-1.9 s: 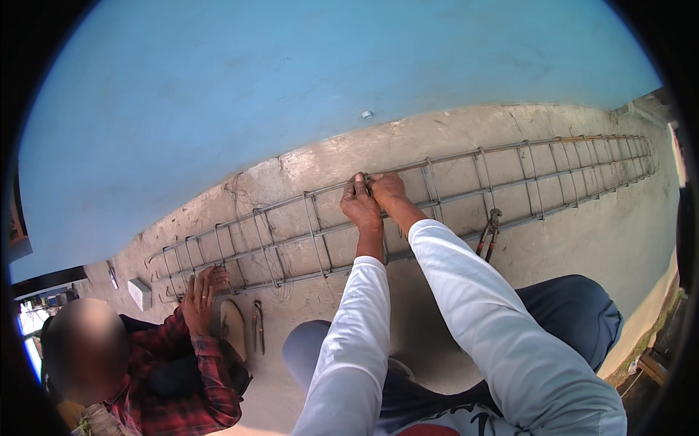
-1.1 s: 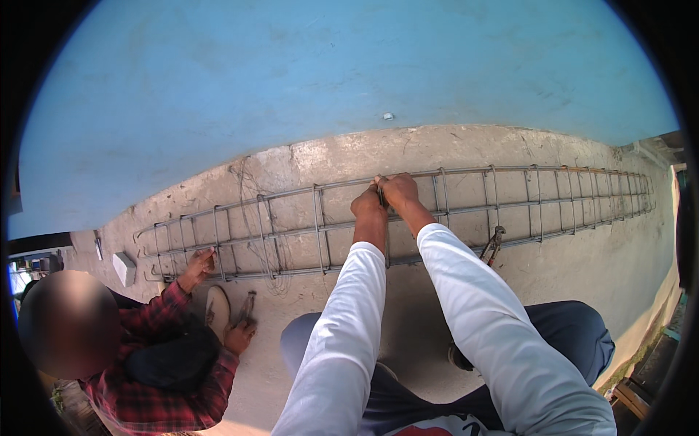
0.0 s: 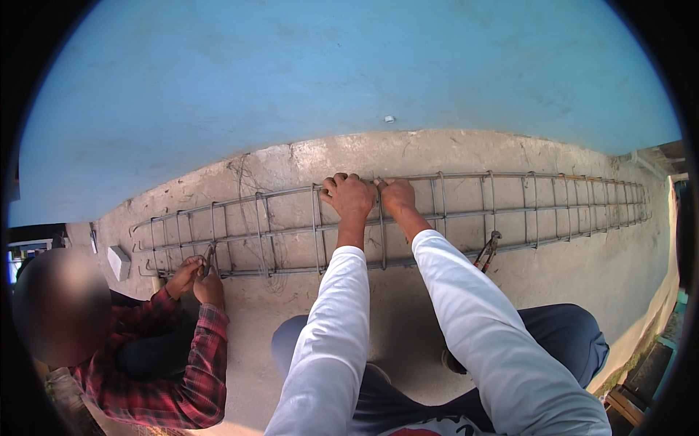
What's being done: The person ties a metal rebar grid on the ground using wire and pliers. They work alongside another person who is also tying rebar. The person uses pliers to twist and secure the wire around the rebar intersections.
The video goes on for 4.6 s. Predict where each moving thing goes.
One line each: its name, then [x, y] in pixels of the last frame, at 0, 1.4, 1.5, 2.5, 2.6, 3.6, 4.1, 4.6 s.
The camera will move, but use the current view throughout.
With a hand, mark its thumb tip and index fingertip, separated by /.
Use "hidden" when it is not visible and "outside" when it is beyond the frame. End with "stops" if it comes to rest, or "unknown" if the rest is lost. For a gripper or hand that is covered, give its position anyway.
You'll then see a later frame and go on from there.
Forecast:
zigzag-folded thin tie wire: hidden [436, 186] [431, 177] [417, 170] [419, 171] [417, 145] stops
left hand: [361, 182]/[359, 179] [380, 187]/[373, 178] [387, 177]/[380, 171] [388, 182]/[385, 179] [388, 182]/[385, 179] [388, 178]/[382, 177] [388, 176]/[387, 172] [384, 176]/[383, 178]
right hand: [375, 179]/[381, 186] [388, 183]/[394, 185] [401, 171]/[401, 169] [389, 164]/[387, 163] [392, 164]/[391, 163] [505, 241]/[505, 243] [472, 247]/[472, 247] [463, 254]/[464, 254]

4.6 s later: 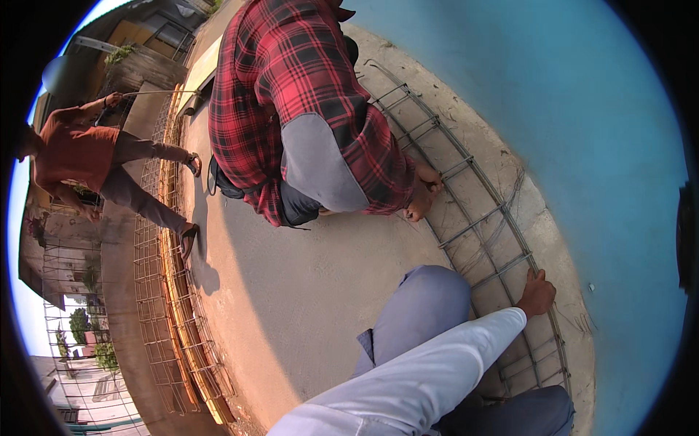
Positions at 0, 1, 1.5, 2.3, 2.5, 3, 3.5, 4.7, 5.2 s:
pincer pliers with red and black handles: hidden [501, 408] [496, 395] hidden hidden hidden [603, 367] [567, 343] [574, 359]
left hand: [549, 298]/[547, 297] [540, 296]/[539, 287] [537, 287]/[535, 283] [552, 300]/[549, 295] [548, 304]/[546, 300] [551, 304]/[550, 302] [549, 303]/[547, 297] [542, 297]/[540, 289] [556, 305]/[556, 294]
right hand: [505, 385]/[504, 385] [479, 411]/[480, 411] [480, 397]/[482, 397] [494, 409]/[492, 407] [512, 400]/[509, 398] [557, 380]/[553, 379] [592, 371]/[587, 368] [546, 349]/[566, 341] [558, 369]/[565, 360]

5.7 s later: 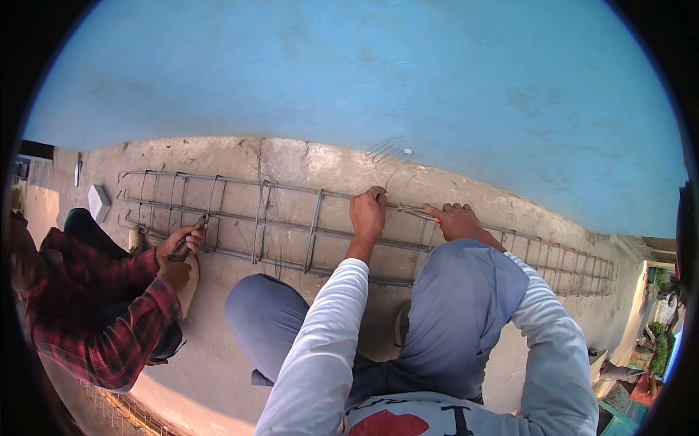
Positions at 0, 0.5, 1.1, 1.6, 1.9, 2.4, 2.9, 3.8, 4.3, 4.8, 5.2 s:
pincer pliers with red and black handles: [424, 214] [409, 197] [428, 217] [417, 191] [415, 184] [408, 180] [412, 192] [411, 185] [419, 191] [435, 206] [413, 190]
zigzag-folded thin tie wire: [382, 152] [394, 156] [394, 157] [396, 156] [393, 156] [383, 157] [414, 156] [430, 206] [409, 214] [401, 188] [394, 166]
left hand: [389, 196]/[385, 194] [368, 196]/[365, 196] [372, 198]/[369, 197] [375, 202]/[371, 198] [381, 211]/[371, 198] [377, 211]/[367, 196] [387, 213]/[377, 197] [379, 212]/[378, 200] [395, 208]/[386, 179] [423, 205]/[420, 191] [415, 196]/[412, 183]
right hand: [443, 224]/[429, 207] [433, 200]/[413, 189] [434, 227]/[436, 226] [436, 197]/[418, 181] [430, 187]/[415, 170] [417, 183]/[416, 167] [426, 193]/[437, 193] [431, 177]/[420, 169] [431, 199]/[434, 198] [428, 215]/[440, 222] [430, 191]/[419, 175]

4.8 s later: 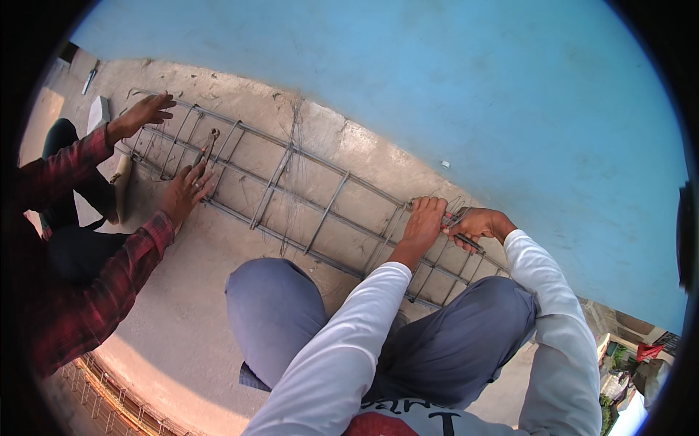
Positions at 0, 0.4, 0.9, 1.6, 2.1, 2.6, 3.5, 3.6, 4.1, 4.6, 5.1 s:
pincer pliers with red and black handles: [454, 225] [441, 203] [419, 195] [426, 197] [427, 192] [420, 194] [419, 188] [431, 198] [439, 198] [451, 202] [450, 192]
zigzag-folded thin tie wire: [430, 197] [432, 173] hidden hidden hidden hidden [412, 156] [425, 163] [428, 168] [431, 172] [433, 177]
left hand: [441, 219]/[442, 205] [435, 209]/[437, 195] [423, 205]/[424, 181] [426, 202]/[427, 193] [424, 205]/[433, 190] [420, 201]/[421, 186] [425, 201]/[416, 178] [430, 206]/[425, 187] [431, 213]/[430, 200] [435, 213]/[434, 199] [435, 208]/[433, 188]
right hand: [445, 232]/[453, 241] [457, 209]/[452, 190] [431, 208]/[431, 198] [435, 213]/[437, 199] [443, 191]/[448, 183] [431, 204]/[437, 202] [439, 198]/[442, 188] [441, 209]/[450, 200] [458, 194]/[454, 181] [450, 211]/[468, 218] [465, 199]/[466, 182]

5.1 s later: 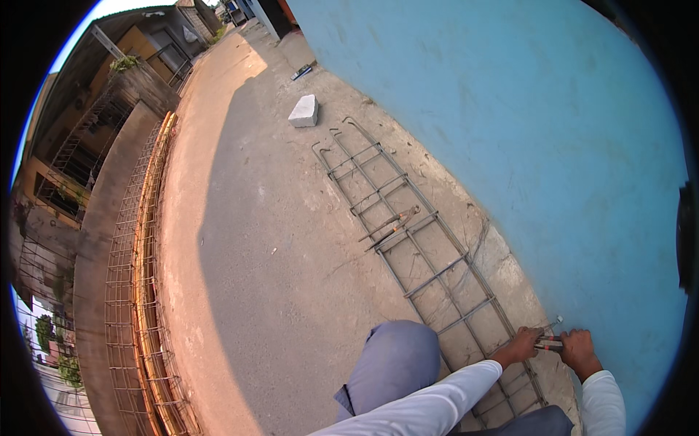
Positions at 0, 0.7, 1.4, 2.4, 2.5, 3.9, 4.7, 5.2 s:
pincer pliers with red and black handles: [550, 343] [531, 370] [538, 406] [545, 400] stops
zigzag-folded thin tie wire: [546, 326] [557, 329] [551, 383] [516, 407] [512, 406] [441, 378] [454, 380] [456, 374]
left hand: [534, 351]/[541, 335] [542, 351]/[542, 351] [559, 388]/[552, 391] [551, 359]/[552, 354] [546, 358]/[548, 353] [494, 350]/[491, 344] [484, 354]/[485, 353] [476, 354]/[478, 349]
right hand: [559, 353]/[566, 339] [545, 388]/[543, 371] [566, 397]/[578, 381] [534, 382]/[529, 379] [530, 379]/[526, 375] [472, 357]/[472, 353] [486, 355]/[478, 358] [482, 354]/[472, 359]

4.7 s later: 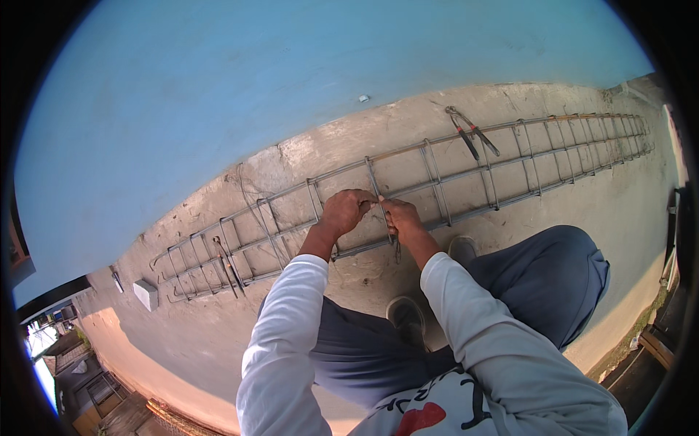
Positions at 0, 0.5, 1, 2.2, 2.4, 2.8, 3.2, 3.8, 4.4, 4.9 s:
pincer pliers with red and black handles: [470, 133] [470, 133] [470, 133] [470, 133] [470, 133] [470, 133] [470, 133] [470, 133] [494, 122] [409, 175]
zigzag-folded thin tie wire: [394, 243] [391, 236] hidden [422, 224] [428, 208] [429, 208] [430, 209] [400, 209] [433, 205] [428, 206]
left hand: [372, 204]/[373, 201] [374, 210]/[372, 203] [375, 209]/[372, 199] [379, 203]/[380, 197] [379, 203]/[371, 190] [385, 202]/[372, 191] [384, 200]/[375, 193] [377, 206]/[375, 196] [392, 191]/[391, 184] [393, 200]/[401, 196]
right hand: [380, 198]/[382, 206] [379, 201]/[383, 212] [380, 202]/[384, 210] [395, 208]/[396, 213] [396, 203]/[400, 204] [381, 181]/[378, 177] [400, 195]/[404, 197] [391, 173]/[400, 176] [512, 151]/[510, 144] [441, 173]/[429, 165]

